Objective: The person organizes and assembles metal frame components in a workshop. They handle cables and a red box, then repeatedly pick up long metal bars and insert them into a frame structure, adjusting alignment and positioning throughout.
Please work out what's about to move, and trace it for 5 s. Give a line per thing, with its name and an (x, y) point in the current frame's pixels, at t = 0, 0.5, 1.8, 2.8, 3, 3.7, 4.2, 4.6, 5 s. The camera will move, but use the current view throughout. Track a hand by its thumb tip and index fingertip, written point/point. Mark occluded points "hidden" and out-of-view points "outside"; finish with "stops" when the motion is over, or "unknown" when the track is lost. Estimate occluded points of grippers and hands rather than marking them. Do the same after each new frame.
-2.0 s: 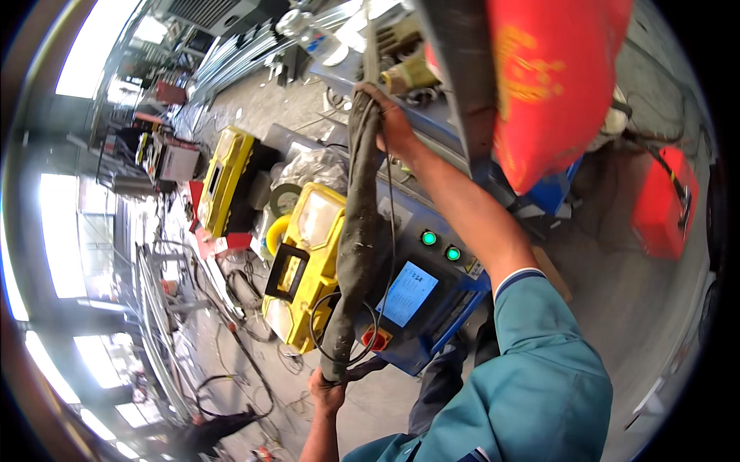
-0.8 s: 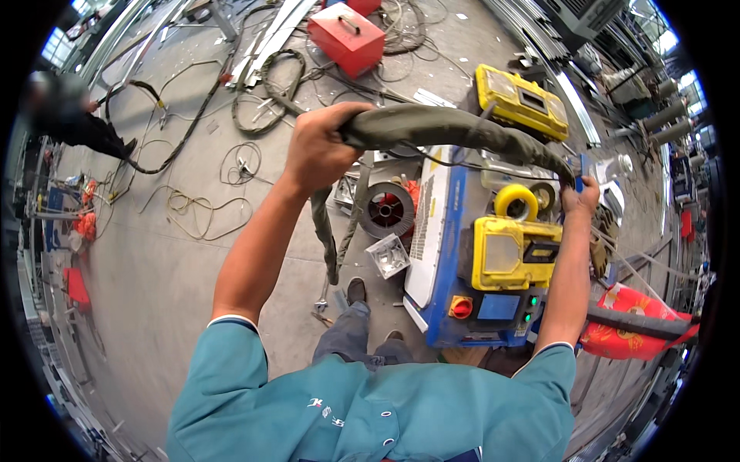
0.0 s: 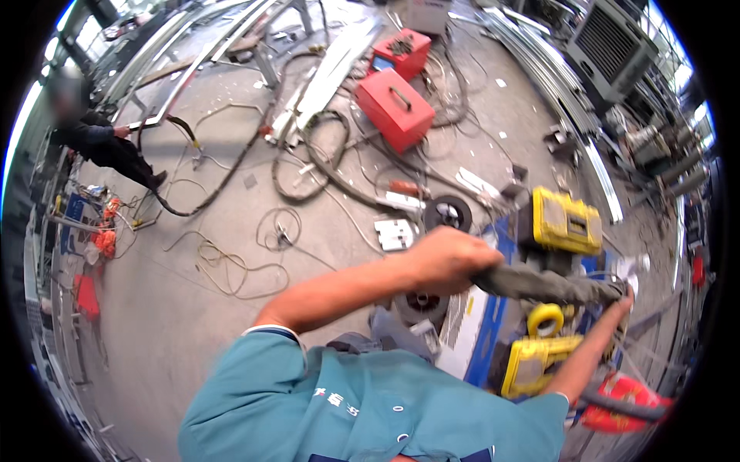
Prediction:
thick olive fabric-sleeved cable: (538, 285) (578, 200) (561, 127) (586, 139) (569, 109) (552, 121) (579, 127) (596, 160) (595, 166)
thin black cable: hidden hidden hidden hidden hidden (556, 126) (553, 185) (565, 244) (549, 227)
left hand: (473, 277)/(492, 264) (529, 177)/(537, 157) (508, 81)/(517, 78) (561, 106)/(571, 113) (537, 79)/(539, 87) (562, 139)/(559, 143) (575, 233)/(572, 239) (579, 286)/(577, 298) (551, 264)/(549, 266)
right hand: (629, 283)/(619, 276) (624, 202)/(620, 207) (623, 169)/(611, 166) (607, 167)/(603, 168) (586, 116)/(586, 121) (546, 98)/(544, 107) (572, 100)/(575, 112) (591, 145)/(594, 158) (592, 145)/(593, 159)

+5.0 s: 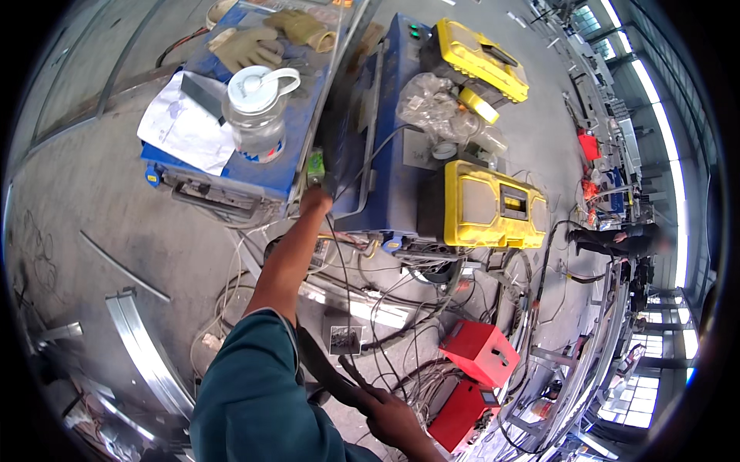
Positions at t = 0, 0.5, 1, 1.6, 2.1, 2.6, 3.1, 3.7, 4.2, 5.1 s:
thick olive fabric-sleeved cable: (332, 379) (362, 418) (413, 436) (481, 427) (435, 414) (379, 455) (412, 445) (399, 433) (407, 429) (483, 410)
thin black cable: (340, 254) (367, 314) (367, 314) hidden hidden hidden (356, 241) (339, 220) (388, 220) (401, 249)
left hand: (325, 197)/(320, 197) (311, 363)/(309, 367) (322, 402)/(326, 398) (401, 433)/(398, 419) (386, 405)/(385, 399) (354, 308)/(343, 295) (393, 149)/(392, 155) (380, 114)/(381, 118) (442, 134)/(438, 139) (477, 111)/(474, 118)
right hand: (372, 413)/(353, 390) outside/(416, 452) outside/(456, 452) (509, 450)/(510, 438) (459, 443)/(461, 428) outside outside/(429, 454) (416, 461)/(423, 448) (431, 456)/(432, 442) (493, 423)/(495, 412)

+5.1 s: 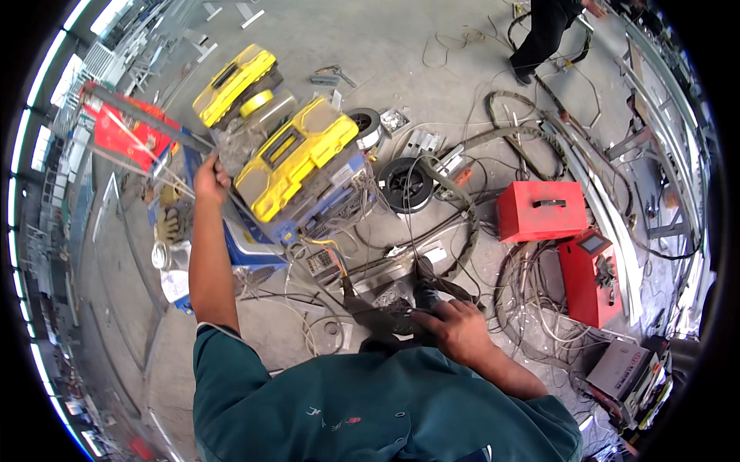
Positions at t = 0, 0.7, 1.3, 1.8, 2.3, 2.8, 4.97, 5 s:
thick olive fabric-sleeved cable: (384, 321) (417, 226) (410, 206) (463, 238) (461, 329) (506, 383) (506, 329) (515, 330)
thin black cable: (272, 240) (300, 173) (329, 120) (458, 168) (442, 287) (466, 368) hidden hidden
left hand: (213, 152)/(215, 157) (247, 99)/(253, 96) (277, 38)/(281, 34) (496, 206)/(506, 196) (434, 273)/(440, 262) (426, 339)/(430, 331) outside outside
right hand: (434, 330)/(418, 317) (449, 237)/(428, 207) (440, 208)/(423, 185) (468, 259)/(461, 252) (515, 341)/(505, 328) (566, 425)/(570, 409) (545, 317)/(558, 302) (560, 316)/(576, 301)

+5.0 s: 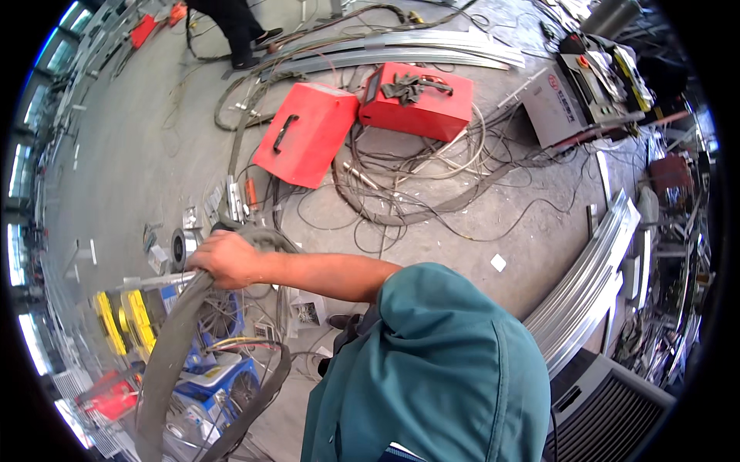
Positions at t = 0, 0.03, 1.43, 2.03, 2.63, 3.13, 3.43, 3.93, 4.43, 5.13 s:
thick olive fabric-sleeved cable: (171, 341) (171, 338) (142, 287) (120, 268) (146, 214) (173, 203) (142, 198) (175, 156) (175, 176) (143, 166)
red metal box with black handle: (304, 134) (304, 134) (304, 134) (304, 134) (304, 134) (304, 134) (304, 134) (308, 133) (309, 135) (314, 147)
left hand: outside outside (154, 303)/(143, 280) (152, 362)/(152, 338) (130, 318)/(123, 305) (177, 226)/(184, 225) (129, 219)/(130, 217) (191, 139)/(195, 138) (184, 160)/(189, 159) (134, 185)/(145, 181)
right hand: (218, 286)/(204, 272) (209, 281)/(193, 266) (146, 274)/(131, 266) (126, 211)/(117, 207) (184, 140)/(175, 133) (174, 190)/(159, 181) (264, 134)/(279, 136) (301, 129)/(296, 138) (309, 122)/(303, 130) (309, 145)/(306, 158)

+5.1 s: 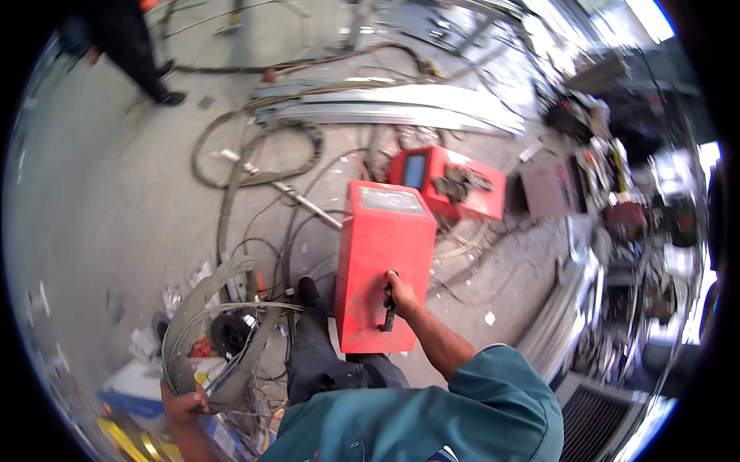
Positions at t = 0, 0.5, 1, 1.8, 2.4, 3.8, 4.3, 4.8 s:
thick olive fabric-sleeved cable: (176, 346) (250, 309) (399, 308) (441, 312) (496, 354) (522, 317) (518, 302) (500, 290)
red metal box with black handle: (385, 266) (458, 322) (523, 322) (565, 256) (579, 243) (554, 204) (542, 200) (540, 197)
left hand: (195, 397)/(189, 367) (254, 365)/(259, 322) (394, 344)/(400, 316) (454, 301)/(451, 299) (505, 371)/(495, 367) (540, 328)/(534, 329) (533, 314)/(528, 313) (511, 295)/(508, 295)
right hand: (388, 271)/(386, 287) (450, 334)/(439, 348) (513, 324)/(502, 334) (558, 274)/(553, 286) (567, 246)/(565, 256) (541, 206)/(543, 214) (528, 195)/(529, 201) (535, 198)/(533, 206)

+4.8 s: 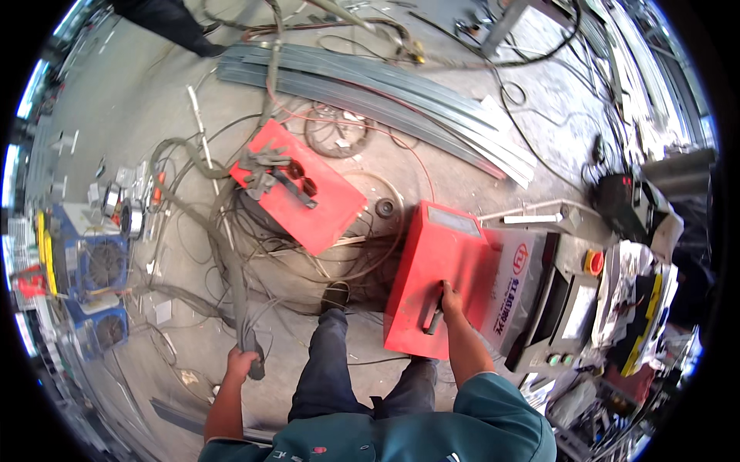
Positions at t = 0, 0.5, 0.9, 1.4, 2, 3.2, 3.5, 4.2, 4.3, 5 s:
thick olive fabric-sleeved cable: (245, 335) (223, 328) (273, 378) (228, 404) (168, 404) (144, 370) (132, 376) (219, 432) (194, 420) (128, 41)
red metal box with black handle: (435, 281) (402, 305) (386, 354) stops
left hand: (255, 355)/(254, 351) (233, 360)/(228, 351) (285, 424)/(279, 408) (183, 370)/(192, 363) outside/(233, 452) (125, 335)/(130, 303) (66, 257)/(67, 244) (174, 254)/(187, 258) (141, 221)/(150, 224) unknown
right hand: (445, 280)/(440, 291) (407, 305)/(410, 305) (235, 321)/(237, 337) (267, 443)/(267, 425) (106, 315)/(111, 323) (134, 389)/(136, 359) (169, 426)/(162, 392) unknown

